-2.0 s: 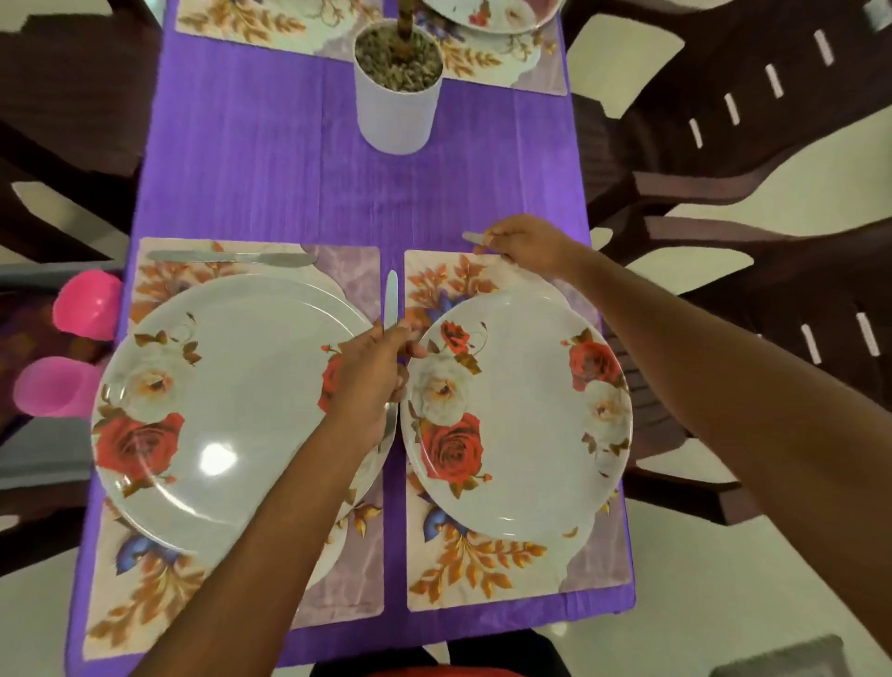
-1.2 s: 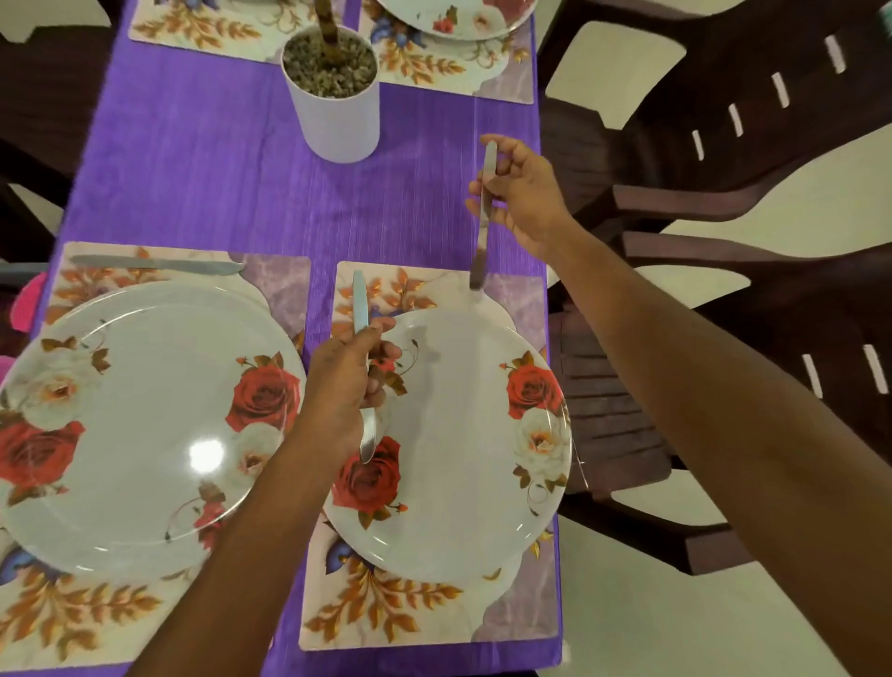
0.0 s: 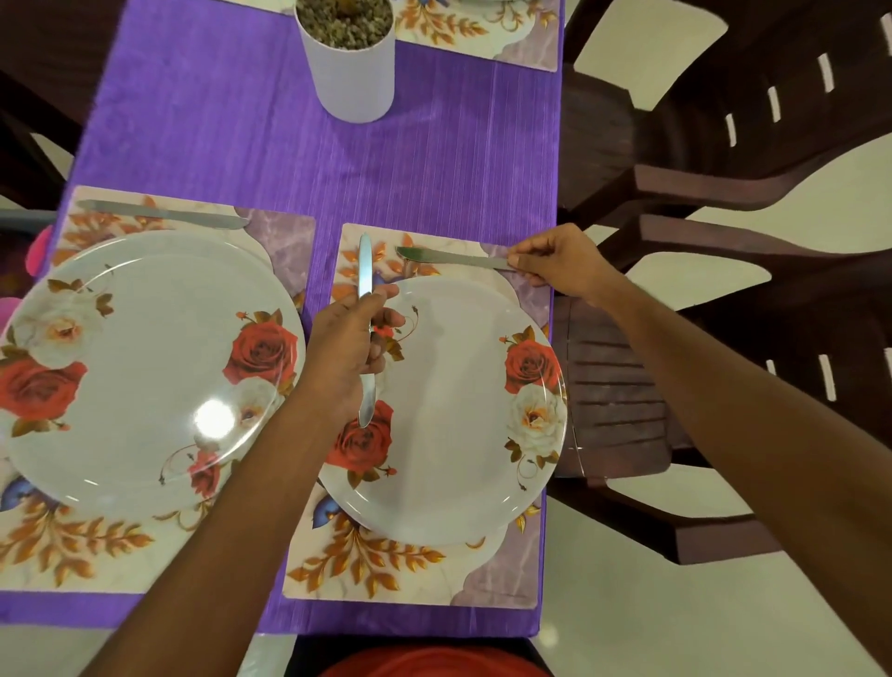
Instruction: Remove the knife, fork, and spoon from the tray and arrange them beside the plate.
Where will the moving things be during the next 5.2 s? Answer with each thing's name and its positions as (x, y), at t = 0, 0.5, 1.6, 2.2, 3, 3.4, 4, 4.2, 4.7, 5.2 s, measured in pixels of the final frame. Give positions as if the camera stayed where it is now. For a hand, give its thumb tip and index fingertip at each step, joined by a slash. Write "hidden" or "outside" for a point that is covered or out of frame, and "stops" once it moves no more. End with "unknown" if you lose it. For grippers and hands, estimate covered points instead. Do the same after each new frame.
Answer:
silver table knife: (457, 258) (458, 256) (476, 256) (476, 256) (476, 256) hidden hidden hidden hidden hidden
silver table knife: hidden hidden (432, 364) (468, 440) outside outside outside outside outside outside
silver table knife: (367, 329) (375, 334) (447, 364) (551, 407) outside outside outside outside outside outside
left hand: (383, 288)/(393, 291) (394, 294)/(401, 295) (453, 334)/(469, 330) (512, 414)/(516, 415) outside outside outside outside outside outside
right hand: (512, 258)/(508, 257) (489, 258)/(488, 243) (456, 333)/(441, 328) (598, 402)/(599, 399) outside outside outside outside outside outside

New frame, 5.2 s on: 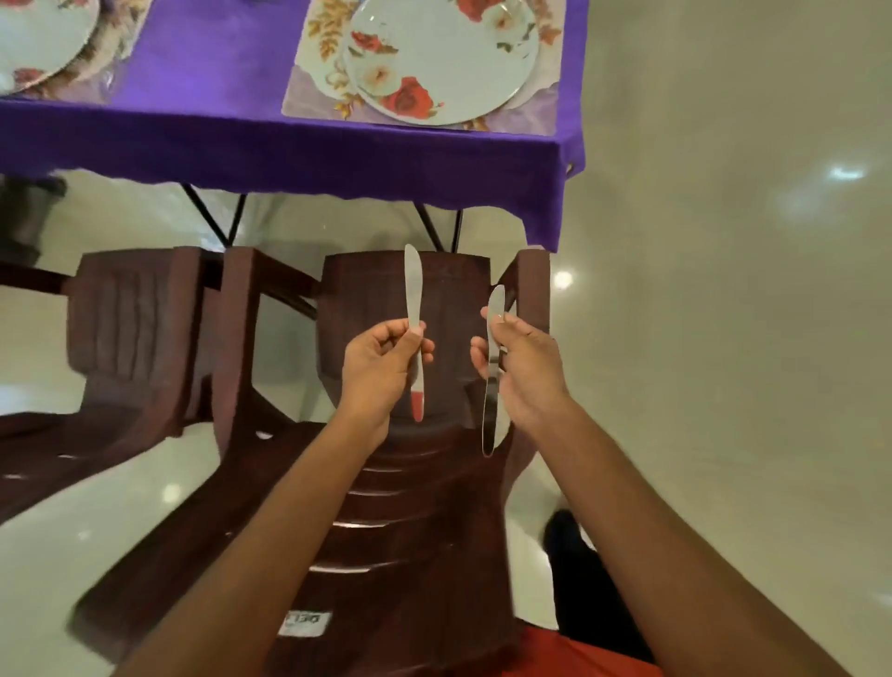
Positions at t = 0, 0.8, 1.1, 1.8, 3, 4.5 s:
silver table knife: (492, 370) (573, 60) (557, 48) (549, 75) hidden (568, 9)
silver table knife: (415, 334) (520, 117) (514, 74) (499, 83) outside outside
left hand: (418, 327)/(423, 326) (518, 116)/(525, 115) (512, 72)/(516, 72) (498, 84)/(501, 82) outside outside
right hand: (491, 320)/(481, 314) (575, 48)/(575, 39) (556, 30)/(561, 26) (545, 43)/(553, 33) outside outside

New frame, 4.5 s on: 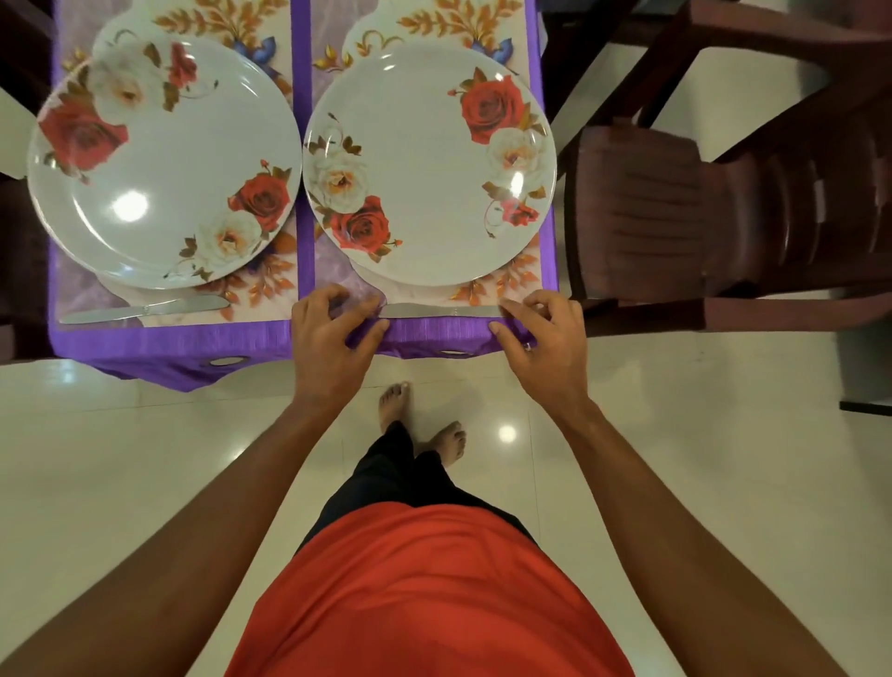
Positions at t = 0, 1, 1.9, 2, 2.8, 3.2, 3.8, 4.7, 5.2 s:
silver table knife: (440, 311) (452, 301) (550, 297) (550, 297) hidden hidden hidden hidden hidden
left hand: (380, 323)/(371, 301) (387, 308)/(376, 295) (803, 220)/(802, 226) outside outside outside outside outside outside
right hand: (499, 325)/(514, 304) (511, 307)/(527, 292) outside outside outside outside outside outside outside

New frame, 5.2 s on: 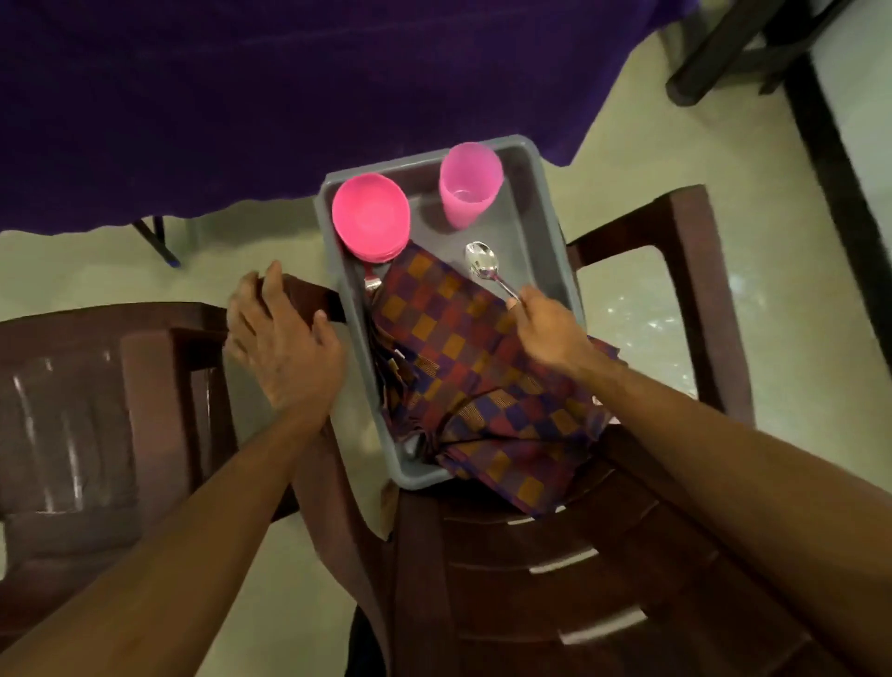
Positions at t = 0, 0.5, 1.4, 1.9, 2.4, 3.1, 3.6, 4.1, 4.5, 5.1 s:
silver spoon: hidden hidden (865, 108) outside outside outside outside outside outside outside
silver spoon: (505, 285) (548, 272) (817, 133) outside outside outside outside outside outside outside
left hand: (323, 314)/(275, 271) (547, 247)/(550, 232) (838, 82)/(831, 78) outside outside outside outside outside outside outside
right hand: (511, 298)/(519, 312) (567, 306)/(570, 326) outside/(890, 67) outside outside outside outside outside outside outside

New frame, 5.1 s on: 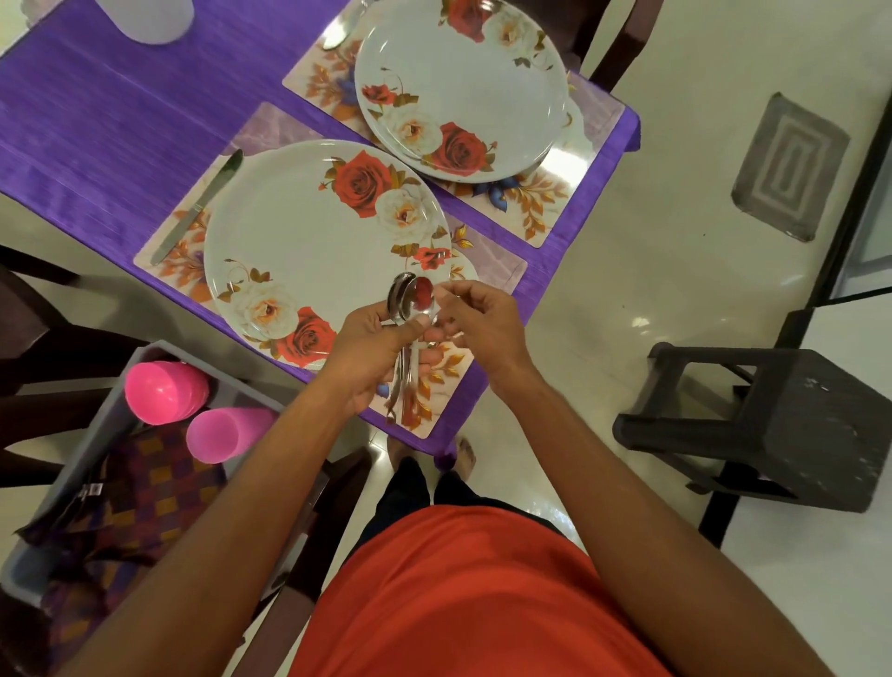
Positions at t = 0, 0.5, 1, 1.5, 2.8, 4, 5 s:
silver spoon: (417, 339) (513, 256) (578, 167) (596, 140) (597, 114) (595, 116) (560, 130)
silver spoon: (400, 345) (440, 302) (499, 243) (519, 215) (528, 213) (524, 211) (329, 329)
left hand: (426, 317)/(431, 315) (462, 265)/(471, 271) (508, 199)/(517, 210) (520, 174)/(529, 180) (529, 171)/(534, 174) (526, 169)/(531, 176) (334, 280)/(350, 286)
right hand: (439, 290)/(436, 291) (529, 231)/(518, 230) (547, 191)/(526, 187) (586, 145)/(574, 141) (587, 142)/(573, 123) (582, 140)/(573, 123) (344, 244)/(338, 250)

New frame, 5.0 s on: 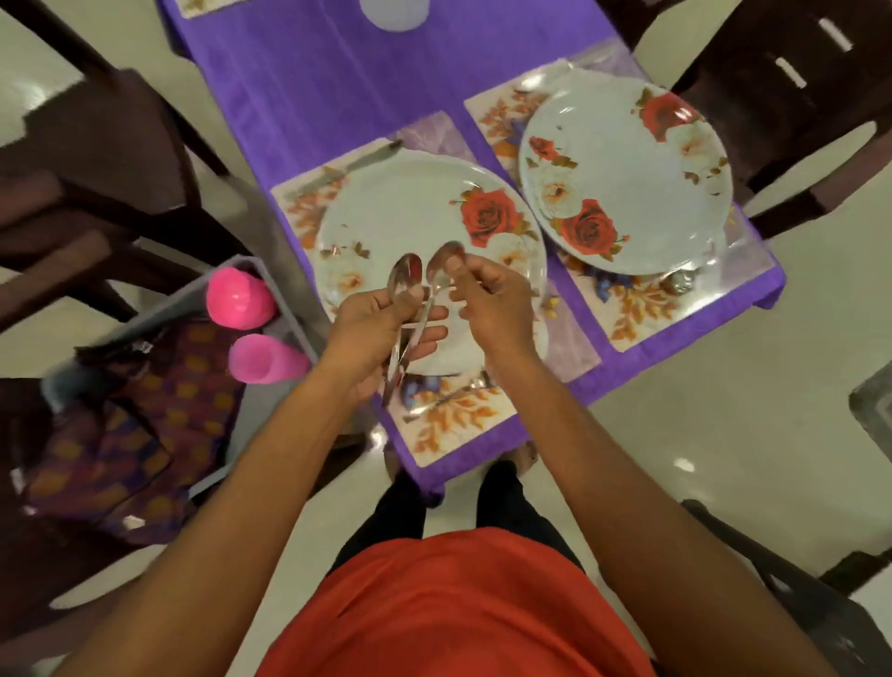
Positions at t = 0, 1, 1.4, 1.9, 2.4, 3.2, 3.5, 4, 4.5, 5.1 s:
silver spoon: (425, 307) outside outside outside outside outside outside outside outside outside
silver spoon: (397, 328) outside outside outside outside outside outside outside outside outside
left hand: (424, 290)/(435, 301) outside outside outside outside outside outside outside outside outside
right hand: (450, 264)/(442, 266) outside outside outside outside outside outside outside outside outside

